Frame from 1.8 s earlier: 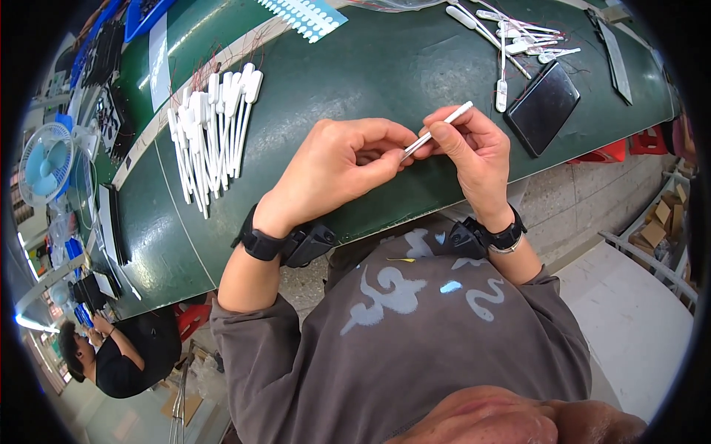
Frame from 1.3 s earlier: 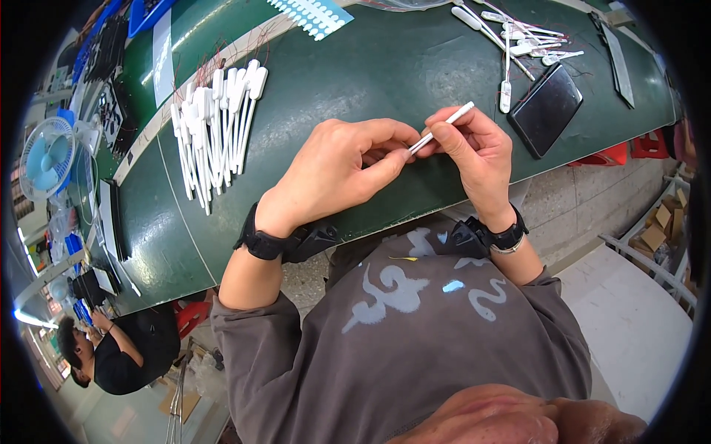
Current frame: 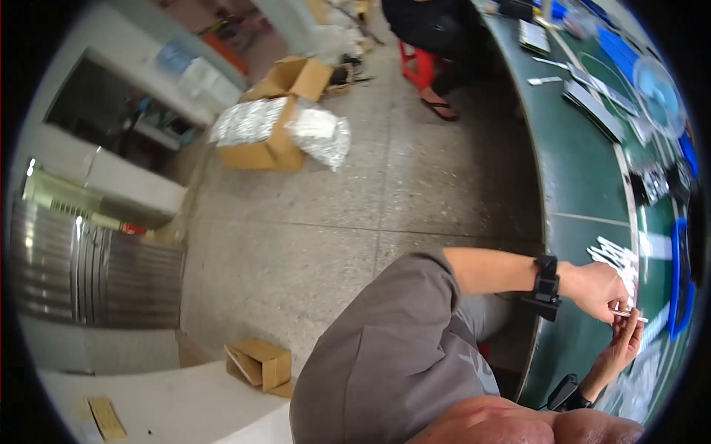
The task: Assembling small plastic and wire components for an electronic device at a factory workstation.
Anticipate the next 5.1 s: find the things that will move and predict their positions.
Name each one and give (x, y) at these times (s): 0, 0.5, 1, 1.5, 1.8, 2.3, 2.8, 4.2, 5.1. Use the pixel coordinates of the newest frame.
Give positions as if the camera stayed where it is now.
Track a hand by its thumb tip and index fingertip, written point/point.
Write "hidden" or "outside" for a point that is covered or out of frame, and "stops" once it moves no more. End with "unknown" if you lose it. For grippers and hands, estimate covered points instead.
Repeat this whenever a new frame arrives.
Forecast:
white plastic paddle-ended stick with red wire: (625, 314) (514, 195) (521, 172) (567, 182) (422, 114) (514, 150) (598, 177) (616, 187) (606, 188)
left hand: (607, 318)/(609, 314) (470, 225)/(469, 216) (470, 202)/(466, 192) (532, 200)/(529, 193) (403, 142)/(403, 130) (503, 152)/(503, 153) (590, 176)/(587, 176) (605, 186)/(612, 182) (605, 184)/(602, 187)
right hand: (633, 316)/(630, 310) (550, 183)/(543, 167) (558, 161)/(550, 145) (597, 181)/(589, 167) (465, 97)/(451, 90) (536, 131)/(522, 126) (610, 173)/(605, 170) (623, 186)/(620, 183) unknown

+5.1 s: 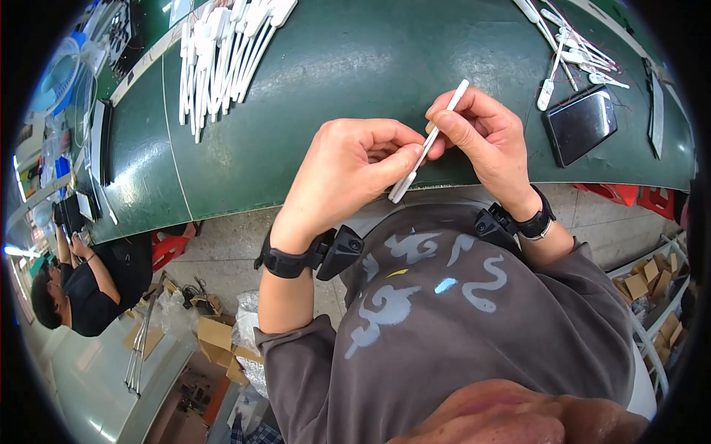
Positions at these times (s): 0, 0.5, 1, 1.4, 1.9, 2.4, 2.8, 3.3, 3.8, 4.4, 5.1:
white plastic paddle-ended stick with red wire: (428, 143) (423, 142) (423, 141) (428, 142) (419, 163) (415, 177) (410, 181) (400, 150) (387, 156) (389, 152) (554, 360)
left hand: (416, 145)/(421, 144) (411, 149)/(416, 147) (400, 156)/(402, 147) (355, 193)/(350, 173) (366, 202)/(356, 186) (365, 213)/(352, 200) (366, 213)/(350, 206) (326, 211)/(309, 198) (330, 209)/(324, 206) (336, 212)/(332, 209) (458, 372)/(449, 366)

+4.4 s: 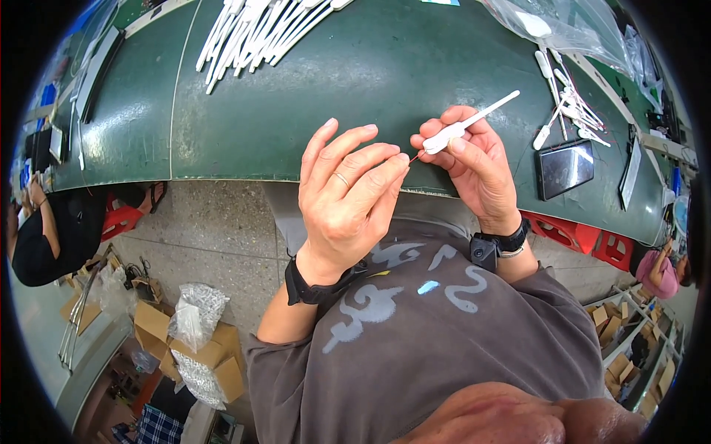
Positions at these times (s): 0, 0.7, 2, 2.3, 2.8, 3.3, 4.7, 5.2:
white plastic paddle-ended stick with red wire: (469, 123) (581, 318) (467, 105) (480, 107) (502, 127) (484, 137) (465, 127) (476, 116)
left hand: (396, 167)/(402, 159) (508, 334)/(498, 331) (420, 153)/(417, 139) (424, 157)/(425, 136) (440, 160)/(439, 141) (431, 167)/(427, 150) (420, 168)/(417, 161) (427, 167)/(428, 152)
right hand: (455, 138)/(439, 110) (577, 298)/(582, 264) (439, 151)/(428, 111) (443, 152)/(432, 108) (467, 146)/(448, 134) (461, 154)/(439, 133) (445, 156)/(418, 128) (457, 139)/(425, 113)

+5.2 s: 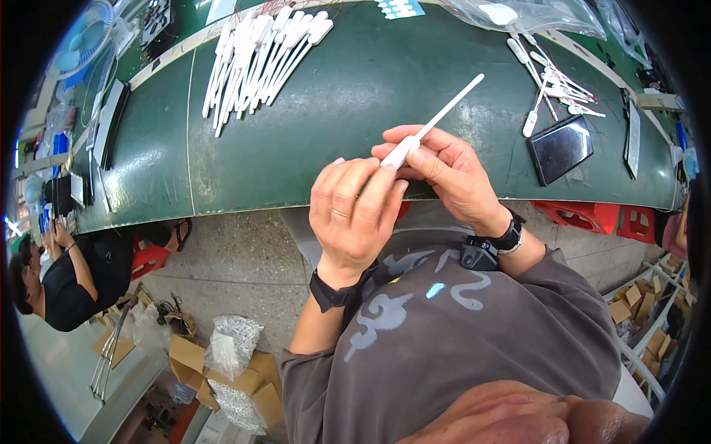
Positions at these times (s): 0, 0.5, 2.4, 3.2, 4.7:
white plastic paddle-ended stick with red wire: (428, 128) (410, 142) (415, 151) (405, 155) (418, 151)
left hand: (396, 181)/(388, 169) (364, 186)/(352, 178) (383, 188)/(364, 184) (381, 189)/(365, 185) (388, 193)/(374, 183)
right hand: (412, 152)/(386, 135) (403, 159)/(379, 144) (397, 177)/(382, 163) (394, 180)/(379, 168) (397, 179)/(364, 170)

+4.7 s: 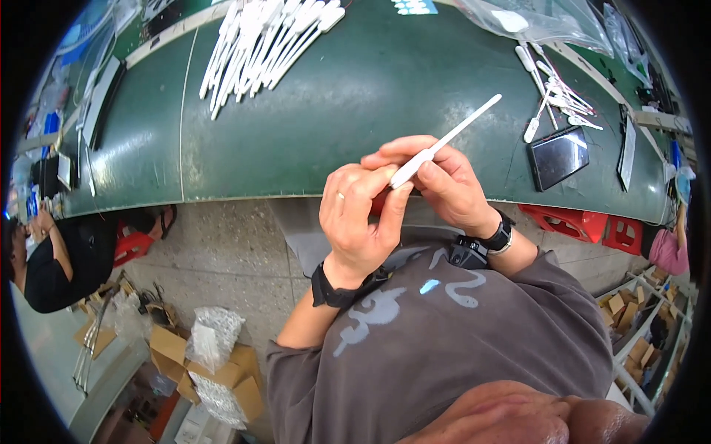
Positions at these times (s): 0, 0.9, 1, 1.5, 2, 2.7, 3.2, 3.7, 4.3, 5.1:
white plastic paddle-ended stick with red wire: (442, 142) (512, 116) (521, 123) (504, 142) (539, 15) outside (494, 22) outside outside hidden
left hand: (405, 183)/(392, 173) (478, 182)/(482, 211) (475, 182)/(481, 224) (403, 168)/(413, 236) outside/(495, 27) outside outside unknown
right hand: (420, 169)/(383, 158) (542, 56)/(495, 55) (556, 52)/(512, 46) (568, 108)/(553, 74) (548, 42)/(538, 17) (498, 3)/outside (495, 13)/(469, 24) (478, 67)/(446, 83) (575, 106)/(557, 92) (651, 135)/(659, 124)

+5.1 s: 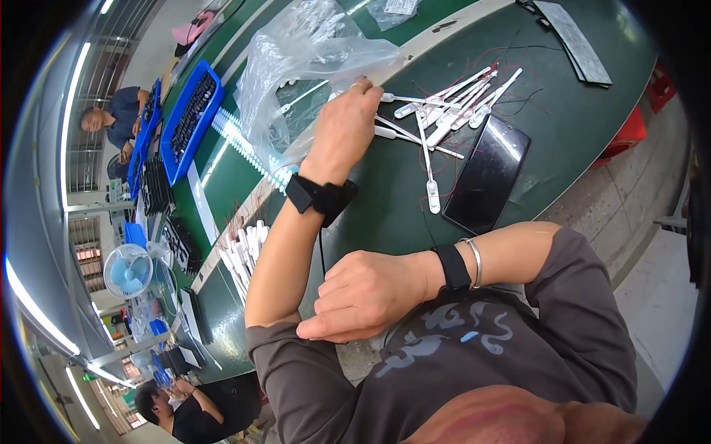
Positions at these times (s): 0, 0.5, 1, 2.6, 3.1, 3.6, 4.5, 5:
white plastic stick with open head and loose wires: (396, 129) (387, 126) (375, 129) (336, 202) (334, 205) (334, 206) (329, 201) (271, 200)
left hand: (368, 107)/(377, 95) (361, 113)/(368, 103) (346, 137)/(347, 130) (294, 263)/(285, 258) (289, 269)/(279, 264) (290, 271)/(279, 266) (283, 274)/(272, 268) (244, 294)/(235, 288)
right hand: (323, 333)/(305, 331) (326, 333)/(311, 332) (324, 330)/(317, 325) (421, 184)/(414, 181) (408, 195)/(406, 185) (424, 187)/(426, 180) (384, 206)/(393, 197) (307, 266)/(304, 250)

